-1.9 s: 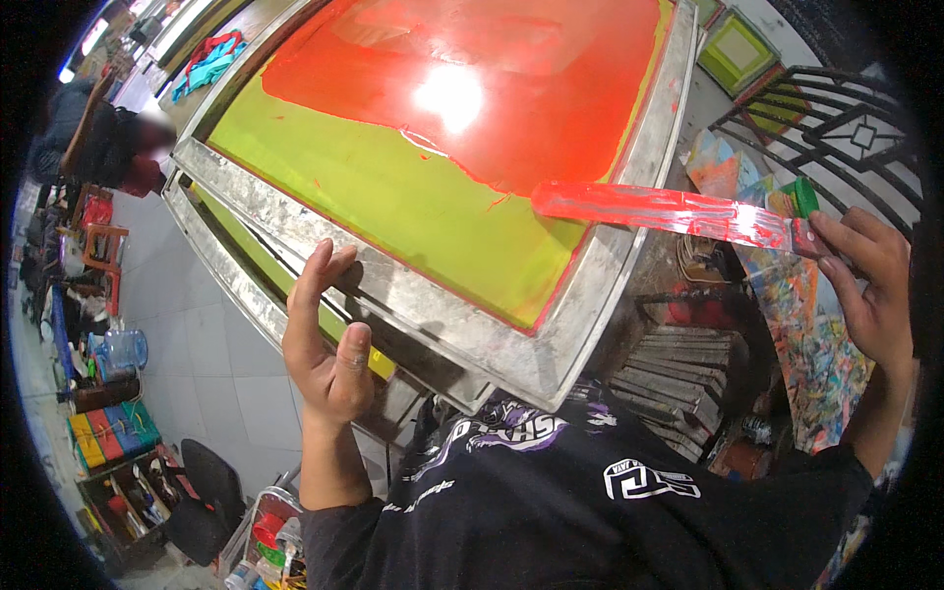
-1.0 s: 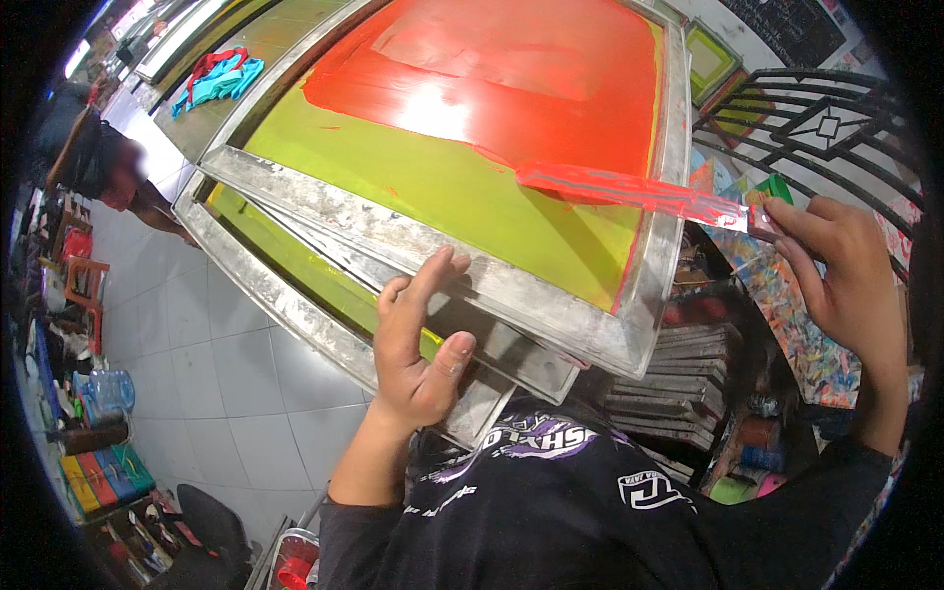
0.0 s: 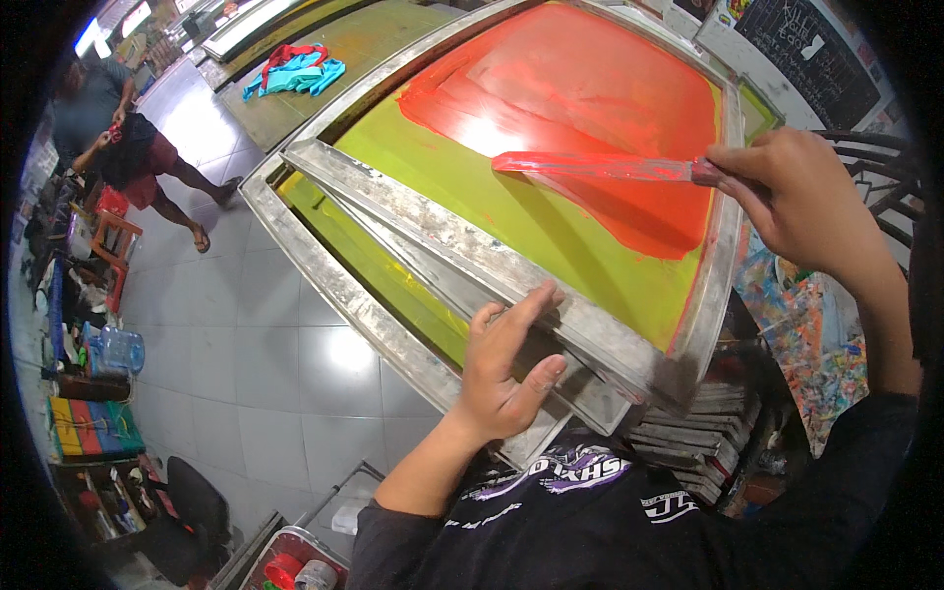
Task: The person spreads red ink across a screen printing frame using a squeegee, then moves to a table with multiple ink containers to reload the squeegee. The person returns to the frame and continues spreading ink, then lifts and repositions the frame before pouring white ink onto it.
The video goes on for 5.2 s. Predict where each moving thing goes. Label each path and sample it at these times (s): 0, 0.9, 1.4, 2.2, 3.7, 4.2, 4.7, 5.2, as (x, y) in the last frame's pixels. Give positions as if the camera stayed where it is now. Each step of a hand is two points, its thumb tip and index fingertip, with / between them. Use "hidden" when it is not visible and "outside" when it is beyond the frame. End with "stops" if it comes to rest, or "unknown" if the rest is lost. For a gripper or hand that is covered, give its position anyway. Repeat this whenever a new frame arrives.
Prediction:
long metal spatula with dark handle: (619, 168) (638, 110) (745, 197) (592, 87) (568, 39) (534, 61) (501, 88) (492, 107)
left hand: (563, 362)/(545, 284) (550, 342)/(534, 280) (534, 345)/(518, 281) (547, 352)/(533, 286) (538, 350)/(522, 295) (543, 345)/(532, 291) (540, 340)/(536, 282) (527, 339)/(529, 279)
right hand: (735, 184)/(721, 161) (722, 144)/(713, 125) (813, 230)/(811, 210) (670, 85)/(660, 78) (611, 72)/(606, 64) (603, 101)/(588, 80) (585, 128)/(577, 111) (598, 143)/(570, 118)

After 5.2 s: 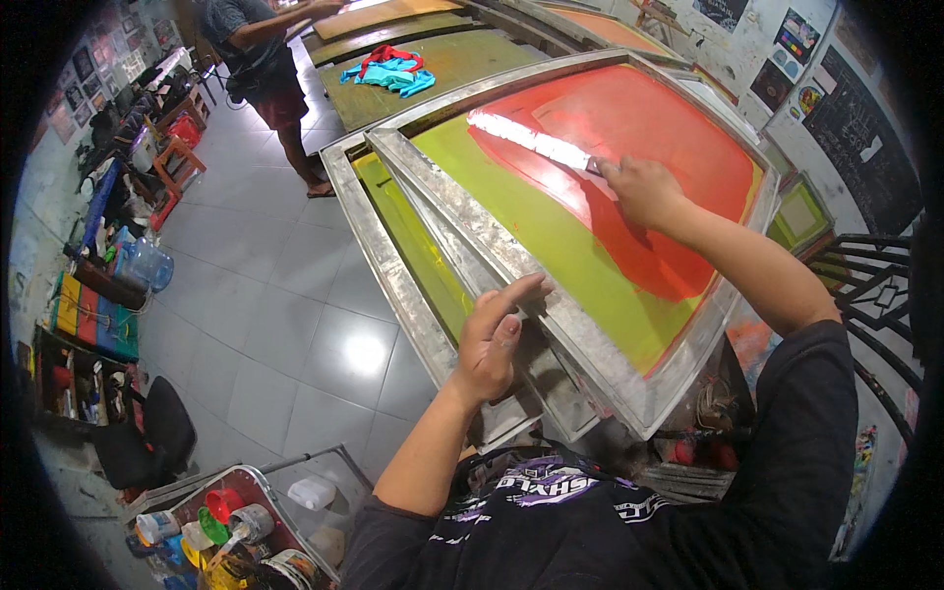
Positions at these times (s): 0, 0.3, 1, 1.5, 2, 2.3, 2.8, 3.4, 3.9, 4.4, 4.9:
long metal spatula with dark handle: (543, 143) (566, 125) (577, 137) (549, 153) (552, 117) (400, 186) (234, 474) (221, 507) (243, 487) (221, 434) (230, 502)
left hand: (514, 316)/(532, 279) (509, 312)/(528, 275) (503, 313)/(525, 277) (507, 318)/(529, 277) (325, 404)/(372, 323) (308, 510)/(320, 456) (287, 519)/(301, 502) (270, 503)/(284, 489) (266, 503)/(279, 485) (268, 509)/(280, 492) (284, 518)/(299, 502)
right hand: (626, 192)/(607, 166) (633, 165)/(619, 145) (625, 182)/(631, 169) (607, 207)/(611, 191) (645, 164)/(620, 152) (566, 192)/(526, 164) (257, 442)/(249, 424) (241, 481)/(230, 476) (257, 446)/(247, 446) (234, 394)/(227, 393) (240, 465)/(252, 467)

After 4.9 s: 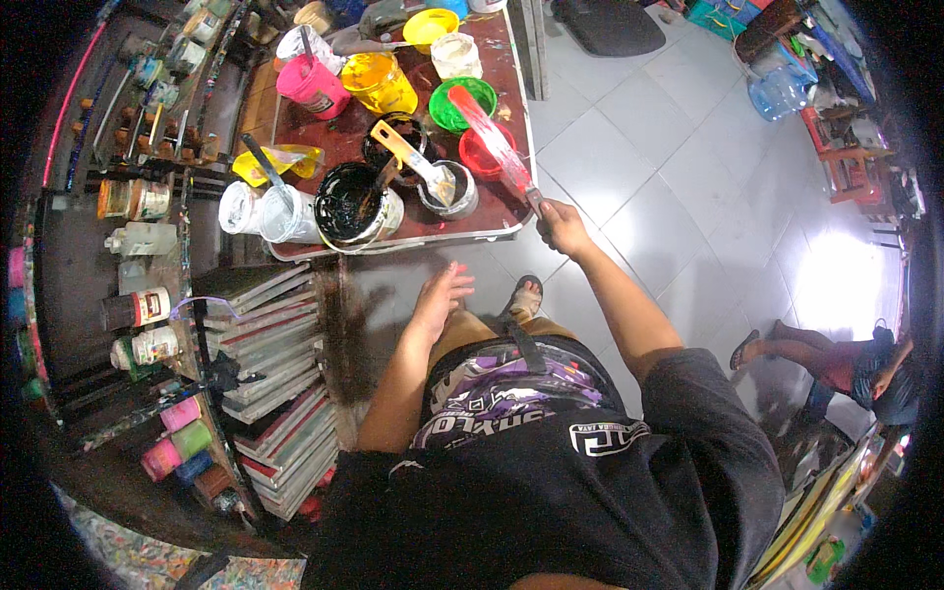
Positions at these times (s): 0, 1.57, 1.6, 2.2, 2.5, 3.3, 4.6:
long metal spatula with dark handle: (499, 147) (548, 176) (536, 171) (699, 262) (595, 392) hidden outside
left hand: (450, 261)/(466, 267) (446, 257)/(466, 264) (448, 258)/(467, 265) (542, 237)/(548, 250) (566, 292)/(564, 298) outside outside
right hand: (542, 202)/(534, 214) (599, 240)/(598, 224) (590, 232)/(591, 213) (655, 329)/(676, 327) (537, 420)/(553, 428) (344, 574)/(346, 574) outside

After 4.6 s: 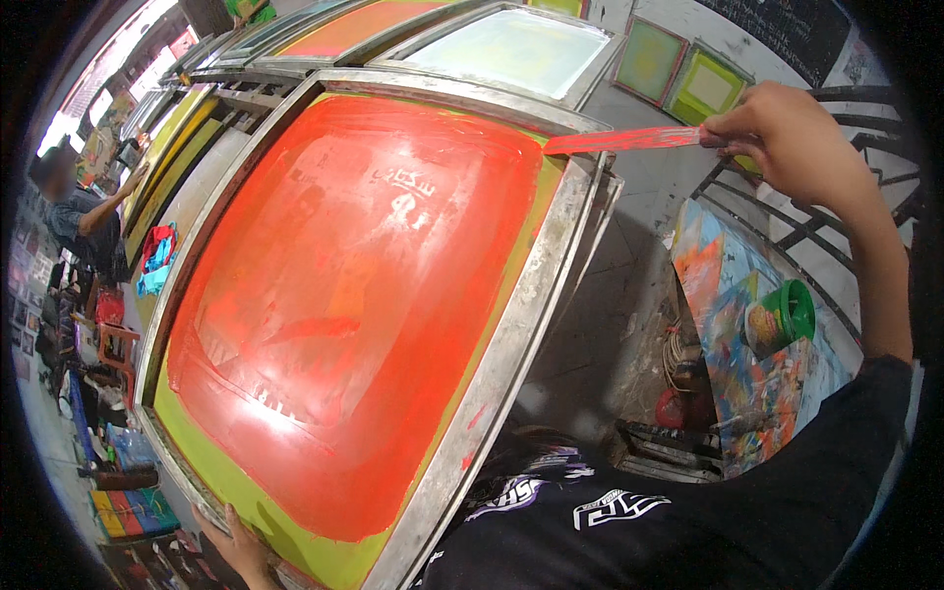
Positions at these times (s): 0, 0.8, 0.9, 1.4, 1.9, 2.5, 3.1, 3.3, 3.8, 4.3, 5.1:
long metal spatula with dark handle: (649, 139) (613, 106) (622, 112) (585, 123) (583, 139) (412, 92) (412, 59) (453, 75) (405, 96) (408, 115) (381, 101)
left hand: (224, 507)/(195, 502) (193, 524)/(186, 512) (194, 528)/(187, 515) (197, 535)/(190, 520) (203, 540)/(193, 521) (204, 536)/(193, 513) (214, 543)/(196, 524) (206, 537)/(196, 515) (214, 536)/(195, 520) stops
right hand: (737, 143)/(719, 125) (707, 105)/(685, 89) (726, 108)/(704, 90) (699, 123)/(667, 103) (701, 140)/(669, 122) (481, 69)/(465, 68) (491, 82)/(480, 61) (531, 102)/(517, 65) (488, 121)/(456, 94) (499, 133)/(477, 120) (444, 122)/(442, 121)

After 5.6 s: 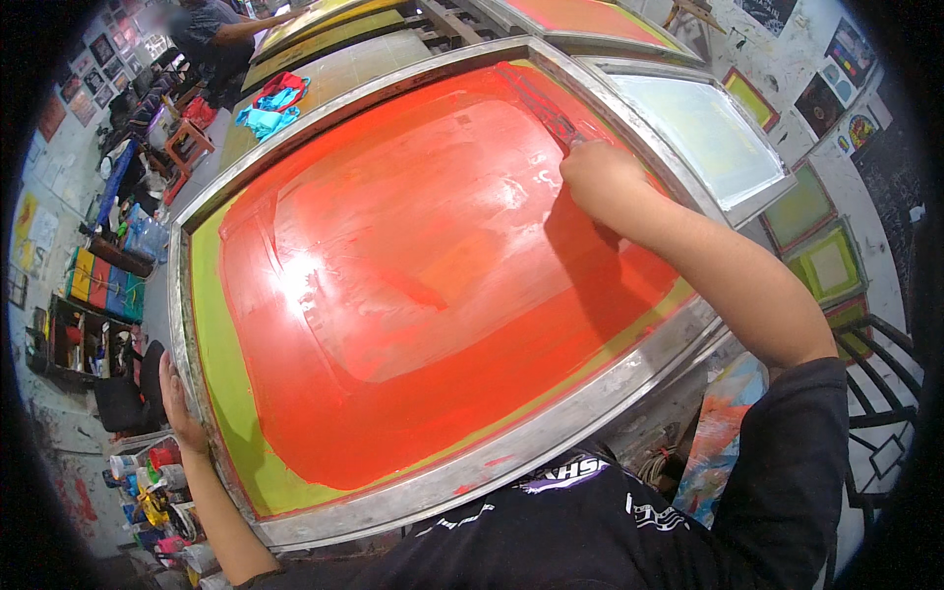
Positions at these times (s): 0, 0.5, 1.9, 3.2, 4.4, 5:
long metal spatula with dark handle: (546, 111) (507, 118) (740, 234) (311, 195) (128, 466) (144, 448)
left hand: (173, 383)/(166, 354) (169, 380)/(171, 352) (156, 379)/(156, 349) (137, 481)/(137, 444) outside outside
right hand: (587, 179)/(587, 179) (562, 197)/(555, 189) (787, 317)/(786, 278) (571, 247)/(521, 189) (122, 435)/(124, 433) (142, 420)/(142, 419)

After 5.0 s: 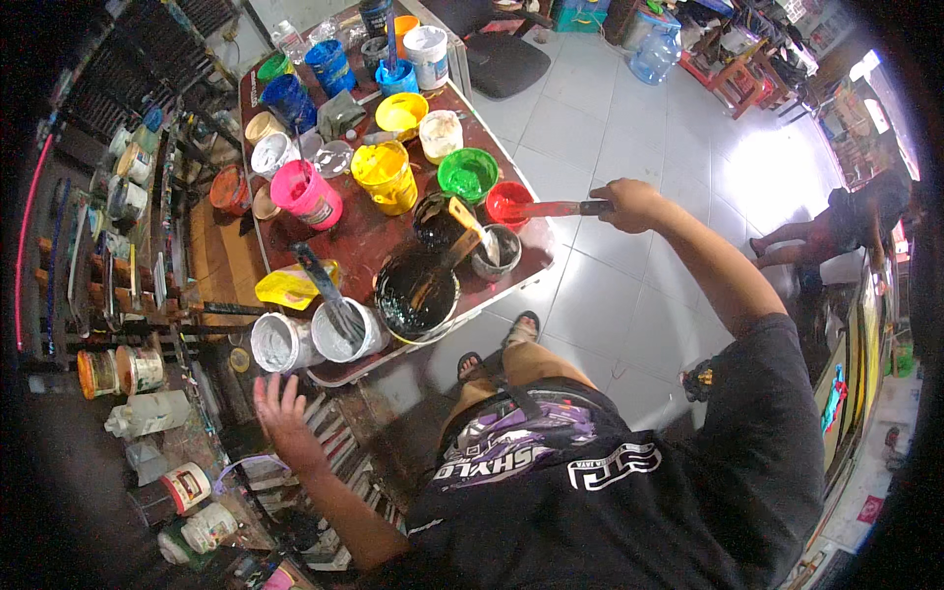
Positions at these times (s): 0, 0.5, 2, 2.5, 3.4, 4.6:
long metal spatula with dark handle: (558, 209) (578, 206) stops
green mesh screen frame with pink border: (460, 71) (460, 71) (460, 71) (460, 71) (434, 52) (462, 46)
left hand: (257, 404)/(259, 377) (333, 380)/(284, 350) outside (476, 62)/(473, 66) (452, 75)/(449, 78) (508, 65)/(508, 78)
right hand: (609, 214)/(598, 198) (794, 69)/(791, 52) (619, 80)/(617, 86) outside outside (479, 11)/(458, 9)

